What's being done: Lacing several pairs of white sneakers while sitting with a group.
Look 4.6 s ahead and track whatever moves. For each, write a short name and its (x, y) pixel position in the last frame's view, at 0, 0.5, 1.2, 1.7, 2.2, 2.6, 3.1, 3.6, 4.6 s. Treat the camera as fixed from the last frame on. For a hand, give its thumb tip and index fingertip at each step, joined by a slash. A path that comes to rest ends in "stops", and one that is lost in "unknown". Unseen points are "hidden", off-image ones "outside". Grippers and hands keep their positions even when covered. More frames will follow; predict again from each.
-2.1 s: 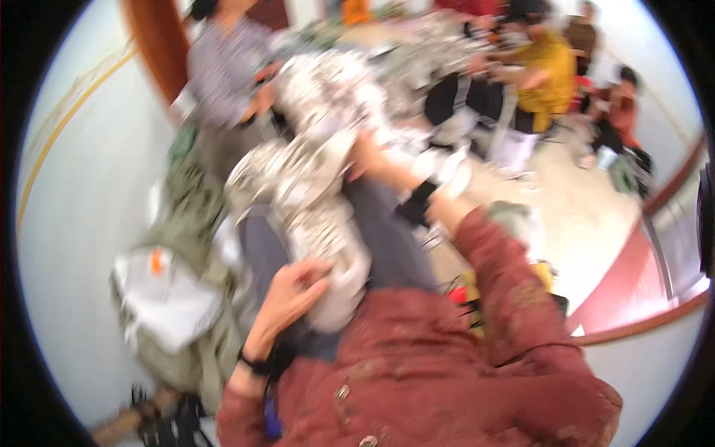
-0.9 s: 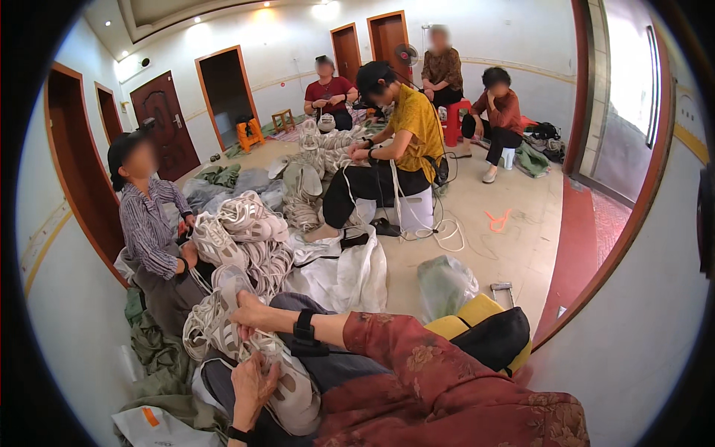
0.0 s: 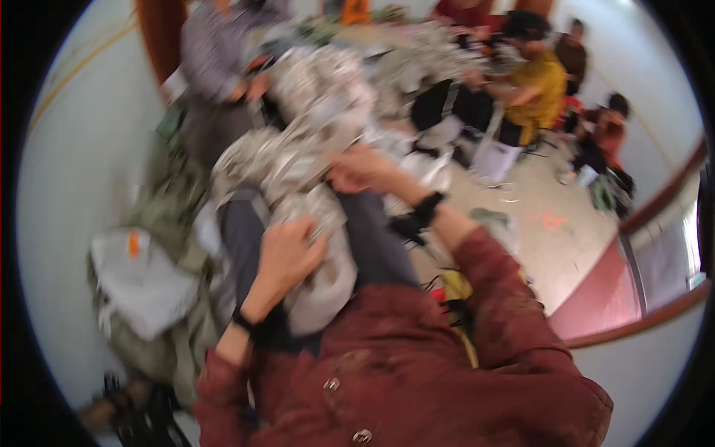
white and beige sneaker upper: (313, 151) (300, 161) (306, 169) stops
left hand: (323, 237)/(306, 240) (324, 235)/(309, 238) (303, 234)/(304, 226) (280, 208)/(276, 195) (282, 203)/(284, 206) (283, 214)/(288, 208) (291, 219)/(294, 220) (290, 220)/(292, 223) (308, 233)/(304, 237)
right hand: (326, 159)/(330, 178) (299, 178)/(284, 169) (315, 172)/(312, 169) (324, 190)/(323, 187) (328, 192)/(325, 190) (322, 192)/(319, 190) (320, 185)/(310, 183) (332, 181)/(317, 174) (330, 141)/(328, 154)

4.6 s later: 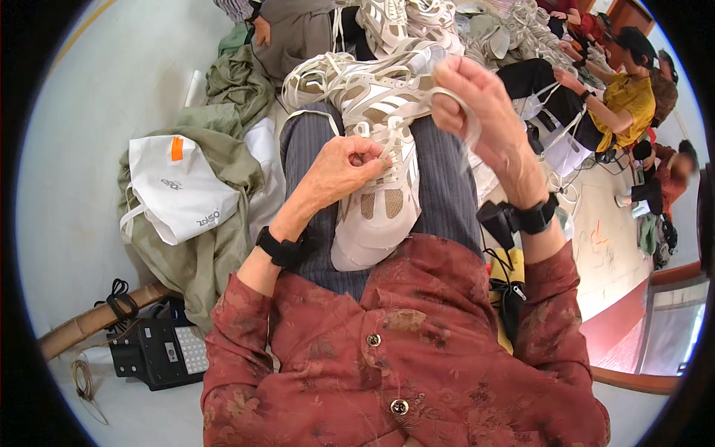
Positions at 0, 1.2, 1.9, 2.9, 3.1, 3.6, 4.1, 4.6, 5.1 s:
white and beige sneaker upper: (382, 184) (385, 183) (383, 182) (382, 184) (383, 186) (382, 191) (383, 196) (385, 188) (372, 195)
white shoelace: (395, 140) (393, 150) (384, 149) (378, 157) (378, 161) (371, 165) (372, 166) (374, 156) (343, 149)
left hand: (387, 163)/(380, 166) (352, 146)/(358, 138) (353, 145)/(355, 137) (359, 156)/(354, 135) (363, 157)/(358, 136) (361, 163)/(354, 140) (354, 157)/(350, 146) (351, 140)/(352, 143) (321, 141)/(320, 137)
right hand: (449, 71)/(441, 85) (473, 160)/(484, 177) (425, 119)/(424, 126) (368, 130)/(357, 129) (375, 137)/(358, 137) (383, 173)/(366, 177) (389, 181)/(376, 180) (386, 181)/(376, 179) (354, 189)/(350, 187)

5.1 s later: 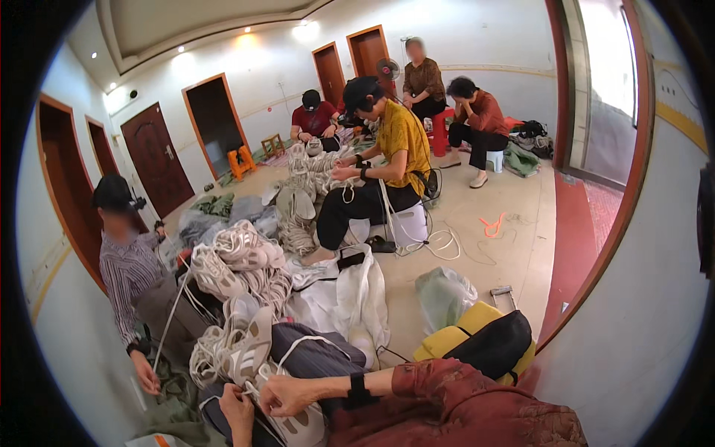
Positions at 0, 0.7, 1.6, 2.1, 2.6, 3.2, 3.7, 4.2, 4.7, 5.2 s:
white shoelace: (257, 390) (248, 385) (248, 390) (249, 383) (247, 383) (247, 381) (247, 380) (243, 380) (259, 375) (253, 374)
left hand: (241, 395)/(238, 393) (233, 389)/(236, 394) (229, 385)/(230, 393) (217, 384)/(221, 395) (220, 380)/(227, 388) (218, 379)/(228, 393) (216, 382)/(227, 396) (209, 382)/(224, 390) (231, 378)/(240, 393) (228, 380)/(233, 391)
right hand: (274, 413)/(273, 413) (270, 407)/(266, 407) (273, 398)/(272, 400) (274, 394)/(272, 396) (273, 397)/(272, 398) (277, 394)/(276, 396) (274, 396)/(274, 396) (273, 393)/(273, 394) (285, 392)/(281, 391) (279, 397)/(270, 389)

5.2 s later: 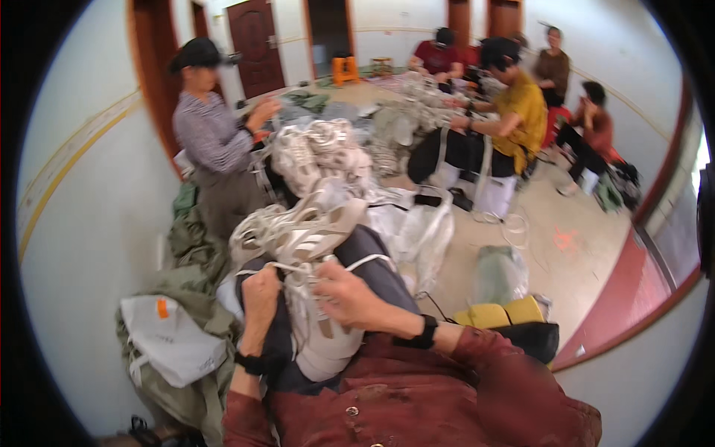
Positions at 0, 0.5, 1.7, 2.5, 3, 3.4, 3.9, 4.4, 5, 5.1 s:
white and beige sneaker upper: (324, 313) (324, 307) (337, 279) (333, 271) (337, 268) (331, 300) (321, 299) (321, 308) (323, 295) (323, 296)
white shoelace: (302, 272) (313, 283) (320, 248) (328, 250) (308, 252) (308, 270) (314, 278) (308, 283) (303, 271) (306, 270)
left hand: (273, 269)/(271, 282) (263, 262)/(266, 285) (280, 265)/(272, 270) (312, 289)/(311, 300) (264, 256)/(260, 275) (242, 247)/(236, 257) (289, 270)/(291, 264) (317, 317)/(317, 298) (319, 313)/(319, 295) (308, 309)/(313, 291)
right hand: (321, 304)/(316, 292) (331, 367)/(295, 346) (354, 299)/(340, 288) (369, 272)/(358, 266) (373, 273)/(362, 264) (362, 332)/(344, 322) (338, 339)/(331, 331) (313, 265)/(319, 267) (315, 241)/(319, 242) (318, 251)/(323, 254)

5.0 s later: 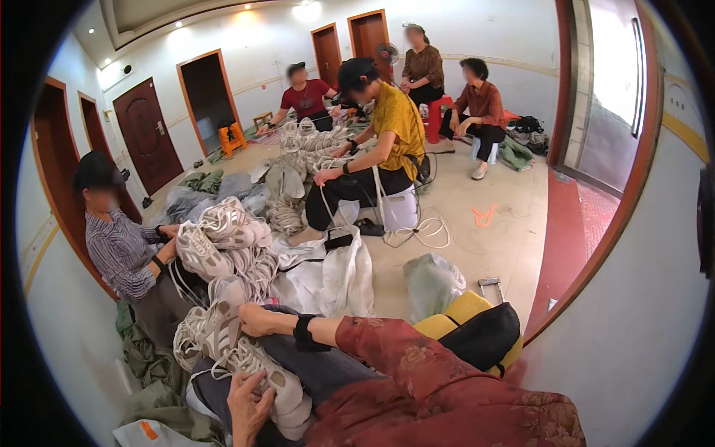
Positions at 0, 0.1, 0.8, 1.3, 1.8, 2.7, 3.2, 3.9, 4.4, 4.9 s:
white shoelace: (245, 355) (246, 355) (249, 363) (250, 364) (249, 365) (247, 364) (245, 364) (254, 361) (255, 366) (255, 360)
left hand: (270, 392)/(263, 375) (259, 391)/(256, 374) (240, 368)/(238, 364) (243, 367)/(239, 362) (233, 367)/(232, 362) (236, 361)/(239, 359) (227, 359)/(227, 354) (237, 371)/(243, 368) stops
right hand: (243, 325)/(248, 324) (248, 334)/(254, 334) (254, 355)/(247, 353) (251, 357)/(248, 354) (250, 354)/(248, 354) (251, 356)/(253, 354) (253, 356)/(252, 353) (252, 351)/(253, 348) (284, 377)/(276, 373) (267, 334)/(266, 332)

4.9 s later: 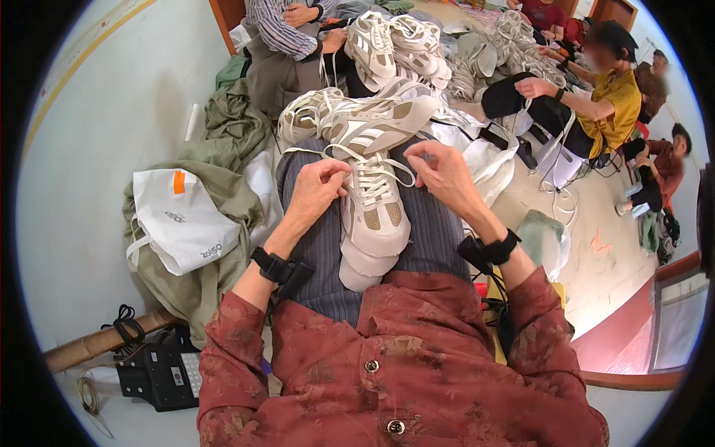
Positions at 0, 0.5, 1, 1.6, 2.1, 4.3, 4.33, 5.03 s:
white shoelace: (374, 177) (370, 177) (370, 181) (374, 183) hidden (399, 154) (399, 154) (346, 167)
left hand: (344, 176)/(351, 174) (348, 168)/(357, 161) (351, 164)/(359, 157) (344, 165)/(352, 160) (356, 185)/(358, 178) (379, 182)/(390, 162) (375, 176)/(386, 157) (224, 159)/(224, 141)
right hand: (414, 161)/(411, 159) (374, 160)/(378, 156) (373, 161)/(378, 158) (371, 166)/(366, 163) (343, 205)/(337, 202) (503, 83)/(487, 114) (488, 83)/(471, 110) (380, 167)/(373, 166)

